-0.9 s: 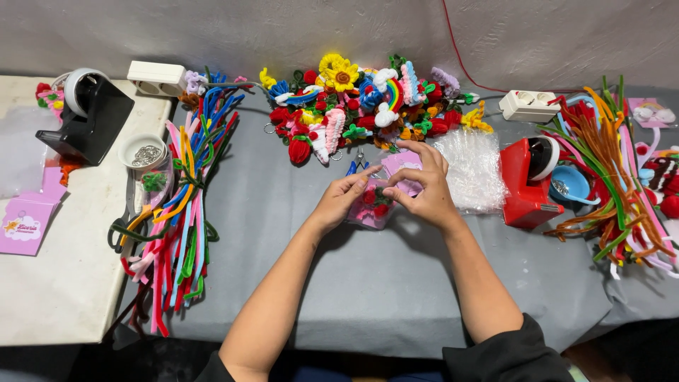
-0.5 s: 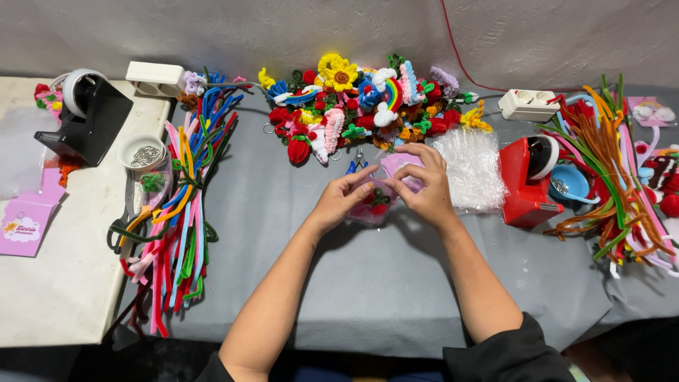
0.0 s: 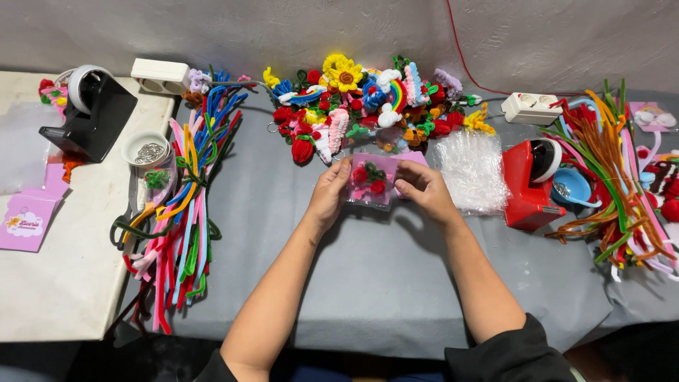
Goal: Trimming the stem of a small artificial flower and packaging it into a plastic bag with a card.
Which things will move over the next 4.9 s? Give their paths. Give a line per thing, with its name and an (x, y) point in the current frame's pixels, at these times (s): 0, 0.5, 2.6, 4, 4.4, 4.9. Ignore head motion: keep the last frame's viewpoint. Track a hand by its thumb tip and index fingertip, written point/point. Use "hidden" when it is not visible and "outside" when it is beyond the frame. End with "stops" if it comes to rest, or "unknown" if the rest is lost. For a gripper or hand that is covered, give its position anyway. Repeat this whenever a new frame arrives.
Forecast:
right hand: (394, 183)/(390, 164) (387, 179)/(386, 163) (382, 179)/(383, 188) (395, 172)/(395, 177) (401, 169)/(400, 168) (397, 171)/(396, 170)

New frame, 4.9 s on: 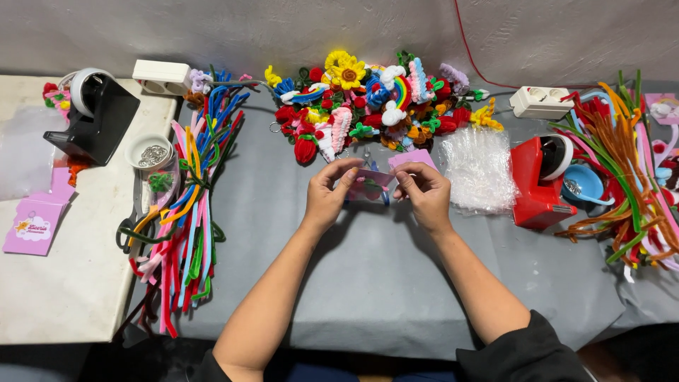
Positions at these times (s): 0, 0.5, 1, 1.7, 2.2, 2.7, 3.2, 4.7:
clear plastic bag with pink card and red flower: (370, 188) (374, 184) (380, 179) (378, 179) (380, 177) (372, 186) stops
left hand: (356, 169)/(362, 165) (359, 171)/(357, 170) (355, 168)/(354, 175) (352, 176)/(346, 175) (361, 183)/(369, 176) (361, 174)/(364, 169) (360, 165)/(363, 163) (340, 163)/(343, 158)
right hand: (398, 171)/(397, 170) (406, 168)/(404, 167) (411, 165)/(411, 160) (407, 175)/(413, 155) (408, 175)/(402, 167) (395, 169)/(395, 166) (389, 174)/(386, 175) (383, 184)/(389, 189)

